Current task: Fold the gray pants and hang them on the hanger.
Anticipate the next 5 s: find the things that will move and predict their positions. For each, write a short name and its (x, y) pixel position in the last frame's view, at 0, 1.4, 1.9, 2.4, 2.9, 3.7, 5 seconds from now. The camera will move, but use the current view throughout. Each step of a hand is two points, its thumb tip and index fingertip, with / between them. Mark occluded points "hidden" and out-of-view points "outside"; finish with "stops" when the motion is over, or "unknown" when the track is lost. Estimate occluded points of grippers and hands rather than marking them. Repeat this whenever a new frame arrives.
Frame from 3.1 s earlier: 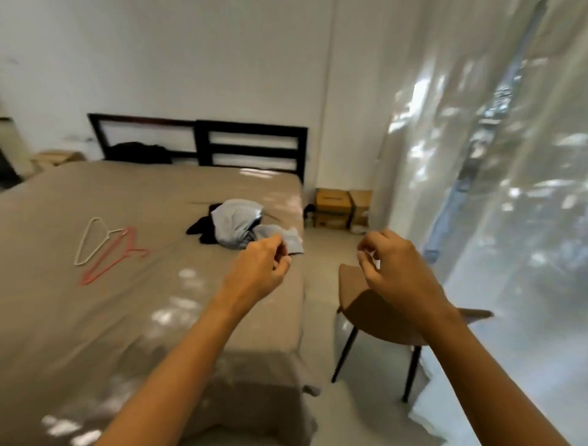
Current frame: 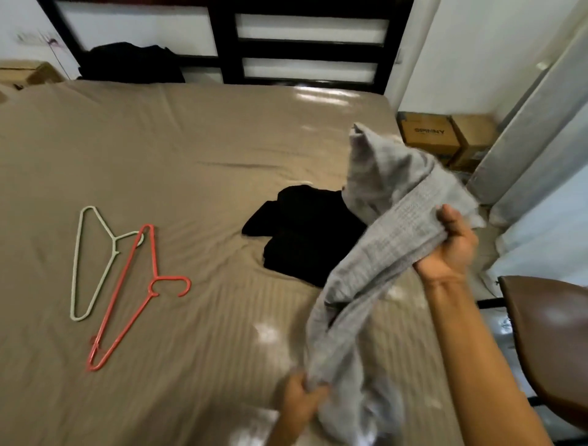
gray pants: (377, 248) (353, 344) (327, 377) (326, 381) (319, 375) (312, 380) (299, 383)
left hand: (328, 380)/(313, 379) (137, 419)/(143, 388) outside/(117, 420) (155, 422)/(150, 410) (136, 413)/(130, 404) (76, 378)/(46, 370) (62, 413)/(33, 436)
right hand: (435, 205)/(434, 196) (473, 351)/(473, 338) (457, 432)/(492, 436) (311, 404)/(310, 369) (315, 406)/(313, 389) (321, 438)/(312, 425) (222, 423)/(219, 377)

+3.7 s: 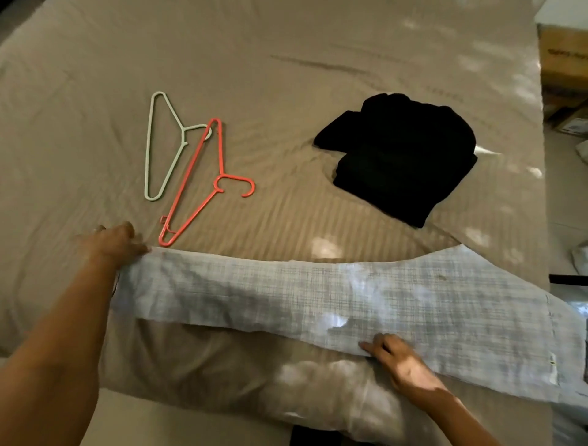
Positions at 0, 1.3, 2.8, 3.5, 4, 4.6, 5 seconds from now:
gray pants: (377, 303) (357, 304) (426, 315) (444, 324) (452, 326) (448, 324) (448, 324)
red plastic hanger: (203, 181) (203, 181) (207, 189) (371, 214) (383, 193) (585, 265) outside
left hand: (152, 248)/(128, 235) (140, 275)/(118, 286) (210, 225)/(197, 220) (349, 249)/(351, 243) (353, 220)/(355, 220) (499, 309)/(502, 298) (456, 408)/(455, 368)
right hand: (373, 356)/(364, 344) (276, 319)/(276, 280) (435, 302)/(440, 287) (506, 343)/(508, 345) (371, 283)/(374, 268) (517, 274)/(512, 267) outside

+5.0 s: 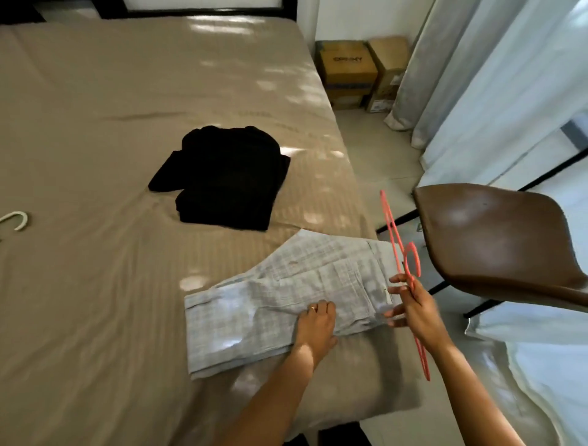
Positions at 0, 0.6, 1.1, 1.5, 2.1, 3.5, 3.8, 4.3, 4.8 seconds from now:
gray pants: (294, 299) (300, 298) (295, 297) (292, 298) (296, 298) (339, 296) (342, 292) (339, 286) (475, 275)
red plastic hanger: (407, 280) (397, 305) (350, 299) (346, 316) (346, 297) (233, 326) (233, 323) (241, 270) (460, 148)
left hand: (334, 362)/(326, 330) (330, 308)/(331, 308) (329, 318)/(327, 298) (324, 314)/(330, 313) (330, 308)/(339, 309) (215, 316)/(223, 316) (217, 311)/(225, 311) (253, 279)/(255, 279) (395, 149)/(361, 79)
right hand: (400, 284)/(389, 284) (391, 313)/(380, 313) (335, 318)/(327, 318) (324, 331)/(319, 334) (344, 313)/(346, 325) (412, 308)/(432, 317) (419, 290)/(430, 272) (249, 372)/(260, 312) outside

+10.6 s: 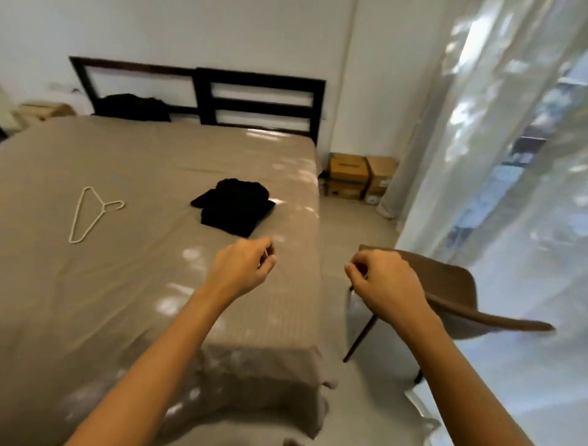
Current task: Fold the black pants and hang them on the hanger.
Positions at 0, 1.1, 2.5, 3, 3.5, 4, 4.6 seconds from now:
black pants: (235, 205) (235, 205) (217, 218) (206, 204) (185, 133) (225, 206) (221, 240)
left hand: (276, 253)/(270, 252) (189, 222)/(191, 224) (187, 210)/(190, 215) (175, 191)/(178, 194) (149, 91)/(156, 91) (150, 116)/(145, 122) (189, 229)/(177, 239)
right hand: (346, 260)/(349, 270) (246, 201)/(263, 212) (222, 194)/(224, 187) (186, 226)/(195, 205) (204, 201)/(203, 202) (273, 242)/(271, 238) (242, 240)/(249, 241)

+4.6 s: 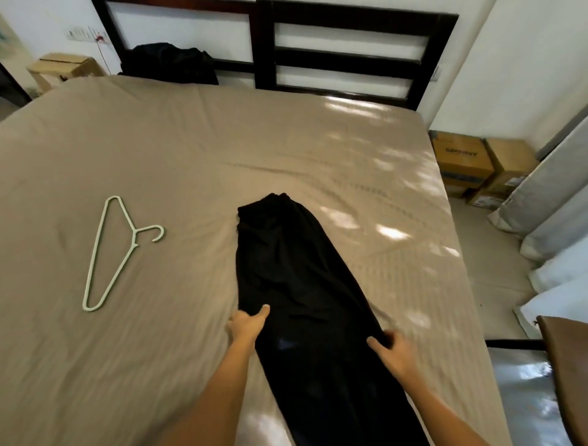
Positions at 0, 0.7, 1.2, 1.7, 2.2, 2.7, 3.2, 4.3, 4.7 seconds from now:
black pants: (317, 317) (312, 277) (320, 285) (325, 316) (328, 341) (331, 338) (338, 365) outside (354, 417)
left hand: (269, 306)/(246, 315) (275, 198)/(270, 187) (305, 295)/(284, 301) (294, 390)/(300, 393) outside unknown
right hand: (369, 340)/(378, 339) (323, 206)/(320, 202) (356, 311)/(368, 307) outside/(387, 445) outside outside outside outside outside

